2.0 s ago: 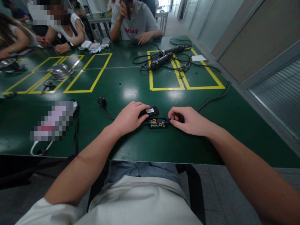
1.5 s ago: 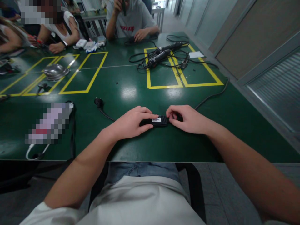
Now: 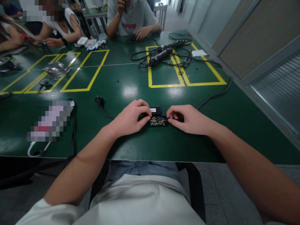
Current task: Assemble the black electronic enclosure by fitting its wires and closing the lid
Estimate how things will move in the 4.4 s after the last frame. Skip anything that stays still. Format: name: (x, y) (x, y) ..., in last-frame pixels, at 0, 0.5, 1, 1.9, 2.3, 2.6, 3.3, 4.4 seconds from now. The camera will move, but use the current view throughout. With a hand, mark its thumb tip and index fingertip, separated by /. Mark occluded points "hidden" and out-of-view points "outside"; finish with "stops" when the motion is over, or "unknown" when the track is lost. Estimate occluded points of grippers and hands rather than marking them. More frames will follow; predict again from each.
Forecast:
black enclosure lid with white label: (154, 111) (157, 110) (159, 118) (152, 111) (152, 111) (152, 111) (152, 111) (159, 116)
left hand: (148, 117)/(151, 118) (149, 115)/(156, 109) (152, 122)/(158, 116) (148, 122)/(147, 123) (147, 120)/(147, 122) (147, 121)/(147, 123) (149, 120)/(151, 117) (152, 120)/(158, 113)

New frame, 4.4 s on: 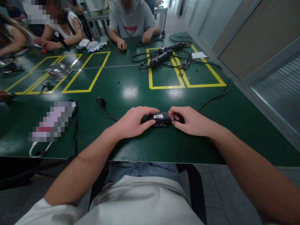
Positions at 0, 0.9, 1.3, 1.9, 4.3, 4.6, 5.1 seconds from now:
black enclosure lid with white label: (159, 117) (154, 113) (154, 113) (154, 113) (160, 121) (157, 117) (152, 109)
left hand: (153, 121)/(158, 114) (147, 123)/(147, 124) (147, 124)/(147, 126) (148, 124)/(147, 126) (155, 128)/(161, 122) (152, 121)/(158, 112) (148, 112)/(153, 107)
right hand: (172, 124)/(171, 122) (168, 124)/(168, 124) (169, 121)/(169, 123) (170, 123)/(168, 124) (202, 161)/(178, 172) (171, 87)/(177, 107) (170, 108)/(171, 112)

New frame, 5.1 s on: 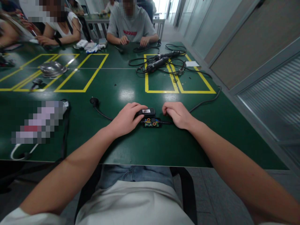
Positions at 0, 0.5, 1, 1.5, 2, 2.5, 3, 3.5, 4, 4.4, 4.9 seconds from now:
black enclosure lid with white label: (147, 112) (146, 113) (146, 113) (146, 113) (152, 123) (147, 113) (148, 115) (148, 115) (146, 113) (151, 122) (152, 123)
left hand: (143, 115)/(148, 109) (142, 125)/(140, 124) (139, 123)/(141, 126) (141, 117)/(147, 114) (147, 128)/(153, 124) (144, 117)/(144, 112) (140, 127)/(139, 126) (140, 126)/(139, 128) (141, 117)/(145, 113) (144, 127)/(153, 123) (145, 129)/(153, 123)
right hand: (165, 111)/(166, 116) (158, 126)/(160, 122) (161, 125)/(162, 125) (162, 125)/(162, 126) (164, 125)/(162, 125) (163, 126)/(163, 125) (159, 127)/(160, 126) (161, 126)/(161, 127) (161, 125)/(162, 123) (165, 127)/(162, 123) (164, 127)/(161, 123)

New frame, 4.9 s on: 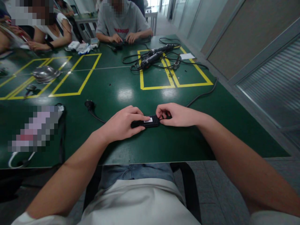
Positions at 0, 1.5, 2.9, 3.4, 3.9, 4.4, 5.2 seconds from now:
black enclosure lid with white label: (150, 121) (143, 111) (143, 111) (144, 108) (150, 119) (149, 119) (143, 112)
left hand: (143, 127)/(150, 121) (138, 121)/(137, 122) (138, 114)/(143, 113) (141, 113)/(145, 107) (145, 124)/(151, 120) (144, 126)/(150, 120) (140, 121)/(139, 119)
right hand: (162, 124)/(159, 120) (156, 122)/(159, 120) (159, 121)/(159, 120) (164, 121)/(157, 113) (164, 122)/(154, 113) (164, 122)/(154, 114) (158, 123)/(158, 117)

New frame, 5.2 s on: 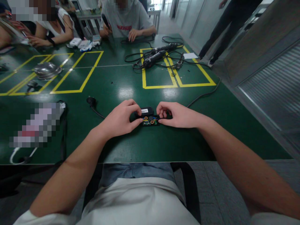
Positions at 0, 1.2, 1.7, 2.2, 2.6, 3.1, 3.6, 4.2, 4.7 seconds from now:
black enclosure lid with white label: (145, 111) (145, 111) (151, 119) (147, 108) (146, 111) (146, 111) (146, 111) (151, 120) (149, 112)
left hand: (142, 120)/(140, 118) (140, 113)/(146, 110) (146, 124)/(151, 119) (142, 114)/(144, 109) (141, 117)/(139, 118) (139, 122)/(139, 122) (140, 118)/(142, 120) (146, 125)/(152, 120) (143, 117)/(147, 109)
right hand: (160, 122)/(160, 117) (162, 121)/(159, 116) (166, 121)/(160, 112) (166, 121)/(161, 116) (159, 124)/(160, 120) (158, 124)/(160, 121) (161, 121)/(161, 122) (166, 121)/(160, 114) (166, 119)/(161, 114)

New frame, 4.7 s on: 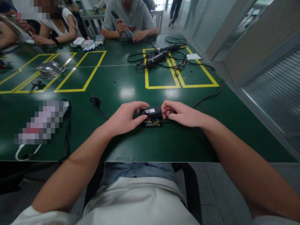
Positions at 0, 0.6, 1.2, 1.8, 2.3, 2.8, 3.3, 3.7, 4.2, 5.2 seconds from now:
black enclosure lid with white label: (151, 112) (149, 111) (149, 110) (151, 107) (154, 119) (147, 112) (148, 112) (148, 112) (146, 111) (156, 119)
left hand: (145, 117)/(149, 109) (143, 123)/(141, 123) (144, 118)/(146, 117) (142, 113)/(149, 100) (147, 123)/(153, 117) (141, 114)/(140, 115) (143, 122)/(141, 122) (142, 122)/(141, 122) (142, 115)/(146, 111) (149, 125)/(155, 121)
right hand: (168, 119)/(163, 114) (161, 124)/(163, 121) (163, 123)/(164, 122) (164, 125)/(164, 115) (165, 126)/(162, 114) (162, 125)/(163, 118) (162, 124)/(163, 121) (162, 124)/(163, 121) (167, 123)/(162, 118) (170, 124)/(161, 113)

